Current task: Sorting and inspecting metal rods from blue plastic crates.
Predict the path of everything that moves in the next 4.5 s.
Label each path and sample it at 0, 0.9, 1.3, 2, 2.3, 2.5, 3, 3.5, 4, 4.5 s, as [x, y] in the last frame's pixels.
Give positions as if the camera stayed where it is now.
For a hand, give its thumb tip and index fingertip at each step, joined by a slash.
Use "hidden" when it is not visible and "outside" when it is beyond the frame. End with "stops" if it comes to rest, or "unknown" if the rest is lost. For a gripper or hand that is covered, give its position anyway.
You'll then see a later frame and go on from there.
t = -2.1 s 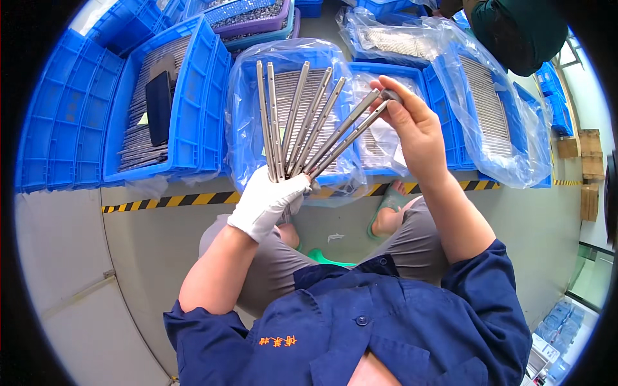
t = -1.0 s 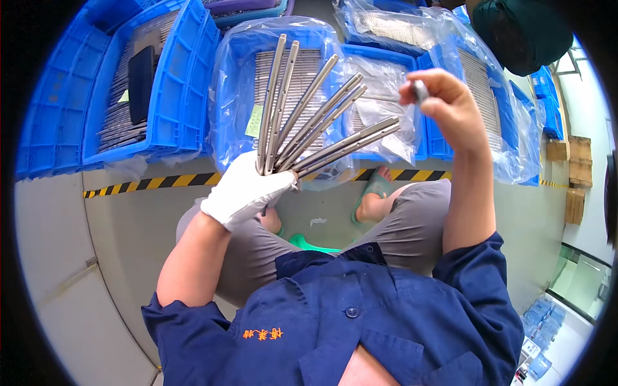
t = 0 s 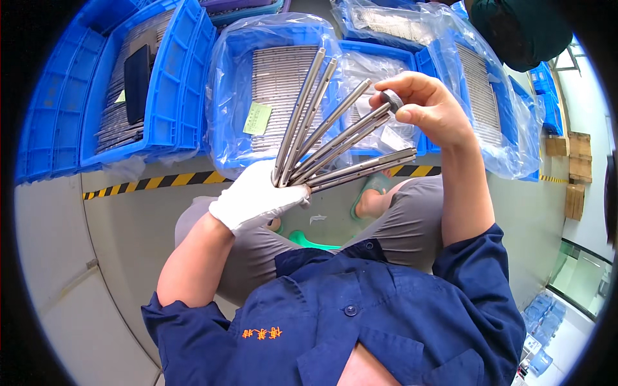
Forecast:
small metal ring gauge: [392, 100] [376, 100] [400, 76] [380, 107] [394, 91] [392, 97] [387, 107] [441, 69] [474, 92] [461, 99]
bunch of steel rods: [326, 143] [333, 153] [338, 164] [349, 181] [348, 184] [351, 188] [353, 188] [350, 192] [268, 63] [289, 59]
left hand: [308, 192]/[306, 187] [312, 196]/[308, 191] [315, 196]/[320, 190] [327, 207]/[336, 202] [323, 218]/[329, 200] [329, 220]/[333, 204] [333, 224]/[337, 208] [323, 245]/[332, 221] [247, 71]/[252, 64] [270, 54]/[275, 52]
right hand: [397, 115]/[379, 88] [378, 111]/[364, 92] [402, 80]/[386, 73] [385, 116]/[368, 103] [400, 96]/[378, 84] [408, 105]/[374, 88] [396, 123]/[374, 98] [447, 72]/[428, 55] [478, 96]/[468, 74] [468, 100]/[458, 89]

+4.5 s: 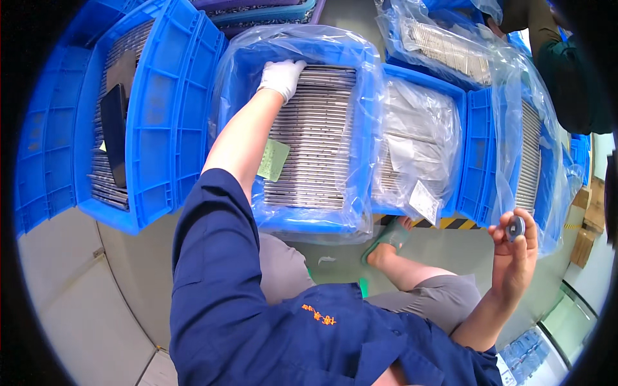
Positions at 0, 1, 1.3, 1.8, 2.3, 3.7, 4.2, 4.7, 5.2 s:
small metal ring gauge: [515, 228] [499, 234] [500, 241] [458, 268] [463, 348] [514, 311] [518, 299] hidden hidden
bunch of steel rods: hidden hidden hidden hidden hidden [520, 143] [529, 149] [464, 282] [368, 343]
left hand: [295, 70]/[301, 65] [309, 99]/[314, 96] [300, 75]/[291, 68] [273, 67]/[258, 60] [462, 120]/[467, 85] [508, 136]/[509, 124] [518, 137]/[518, 127] [483, 246]/[492, 242] [327, 308]/[342, 281]
right hand: [521, 240]/[516, 208] [505, 248]/[500, 212] [502, 253]/[497, 218] [451, 289]/[460, 250] [449, 364]/[465, 344] [512, 324]/[514, 305] [515, 312]/[520, 291] [495, 285]/[470, 274] [359, 339]/[348, 338]

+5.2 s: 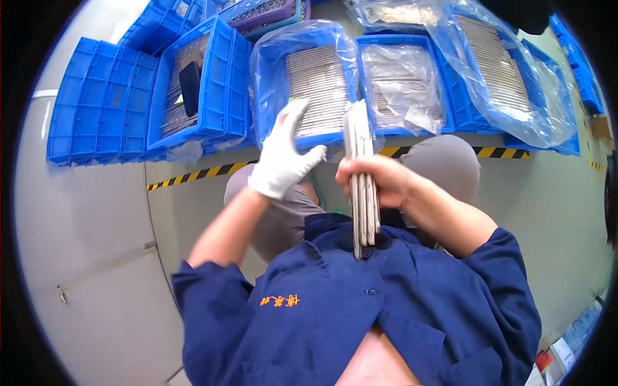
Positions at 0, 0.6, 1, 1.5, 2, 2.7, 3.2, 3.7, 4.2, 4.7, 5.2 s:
bunch of steel rods: [362, 179] [324, 112] [308, 79] [312, 78] [300, 84] [312, 88] [315, 91] [328, 101] [310, 105] [301, 117] [360, 175]
left hand: [318, 142]/[319, 108] [300, 139]/[325, 131] [319, 129]/[323, 126] [314, 114]/[316, 119] [306, 111]/[312, 110] [312, 122]/[318, 131] [305, 116]/[315, 123] [317, 122]/[335, 131] [297, 101]/[325, 110] [314, 105]/[323, 110] [375, 215]/[381, 198]
right hand: [347, 163]/[342, 172] [293, 143]/[299, 138] [292, 102]/[290, 96] [308, 83]/[305, 82] [333, 68]/[323, 67] [323, 67]/[316, 78] [354, 38]/[342, 50] [326, 59]/[315, 72] [316, 100]/[310, 96] [338, 164]/[324, 132] [299, 65]/[297, 100]

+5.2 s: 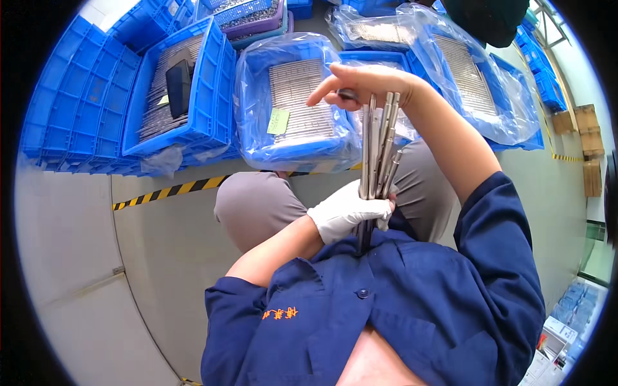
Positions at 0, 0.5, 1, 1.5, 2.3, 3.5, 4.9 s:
small metal ring gauge: [347, 95] [341, 154] hidden hidden [369, 56] [375, 72] [372, 68]
bunch of steel rods: [375, 174] [357, 201] [340, 191] [351, 122] [304, 84] [313, 95] [319, 103]
left hand: [395, 208]/[393, 196] [367, 219]/[378, 207] [364, 205]/[365, 203] [361, 158]/[365, 159] [306, 110]/[306, 122] [308, 125]/[306, 129] [309, 127]/[311, 136]
right hand: [330, 65]/[313, 102] [321, 131]/[311, 165] [347, 146]/[331, 150] [350, 80]/[340, 94] [370, 57]/[357, 49] [377, 86]/[366, 65] [374, 69]/[367, 67]

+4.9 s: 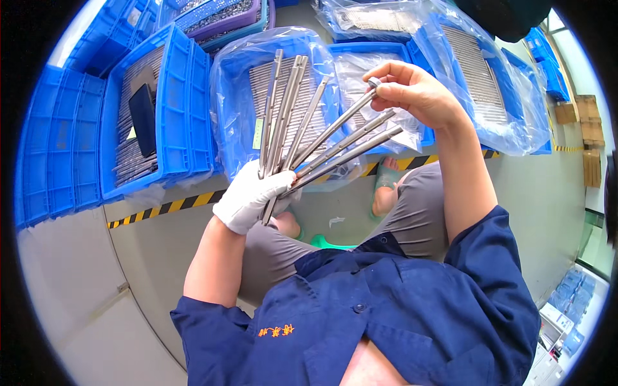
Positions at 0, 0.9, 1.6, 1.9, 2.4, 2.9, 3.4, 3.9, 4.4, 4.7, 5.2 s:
small metal ring gauge: [376, 86] [374, 98] [382, 85] [382, 99] [370, 93] [372, 98] [375, 90] [366, 112] [373, 110] [428, 51] hidden
bunch of steel rods: [307, 135] [329, 160] [332, 156] [336, 159] [341, 165] [342, 165] [346, 169] [345, 174] [345, 179] [343, 174] [323, 196]
left hand: [296, 173]/[299, 177] [319, 202]/[324, 182] [316, 196]/[316, 187] [320, 200]/[318, 195] [327, 205]/[326, 194] [329, 208]/[330, 196] [330, 210]/[331, 200] [335, 213]/[332, 204] [336, 216]/[332, 208] [336, 207]/[341, 195] [332, 232]/[335, 222]
right hand: [379, 89]/[369, 82] [377, 106]/[357, 94] [390, 87]/[373, 75] [385, 111]/[368, 89] [376, 96]/[361, 82] [375, 112]/[360, 93] [386, 96]/[361, 78] [371, 128]/[353, 103] [383, 119]/[365, 95] [432, 52]/[423, 39] [315, 204]/[302, 191]

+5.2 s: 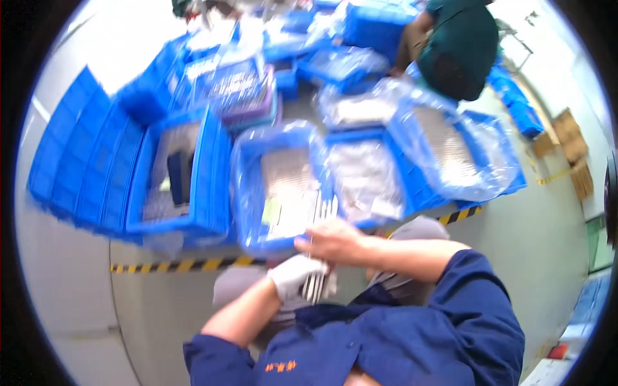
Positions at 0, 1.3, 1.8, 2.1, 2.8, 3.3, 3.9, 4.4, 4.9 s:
small metal ring gauge: hidden hidden hidden hidden [357, 153] [355, 156] [371, 181] [363, 175] [366, 172]
bunch of steel rods: [321, 246] [331, 198] [299, 184] [303, 179] [306, 184] [304, 187] [306, 192] [305, 189] [310, 197]
left hand: [329, 275]/[331, 268] [337, 234]/[335, 231] [305, 210]/[305, 215] [308, 207]/[307, 209] [311, 213]/[311, 216] [312, 217]/[310, 218] [303, 225]/[300, 225] [301, 222]/[298, 221] [300, 230]/[298, 229]
right hand: [314, 252]/[304, 241] [320, 211]/[316, 209] [346, 207]/[326, 205] [351, 182]/[340, 173] [357, 159]/[352, 144] [355, 159]/[349, 148] [373, 190]/[360, 172] [364, 183]/[358, 175] [370, 183]/[358, 162]

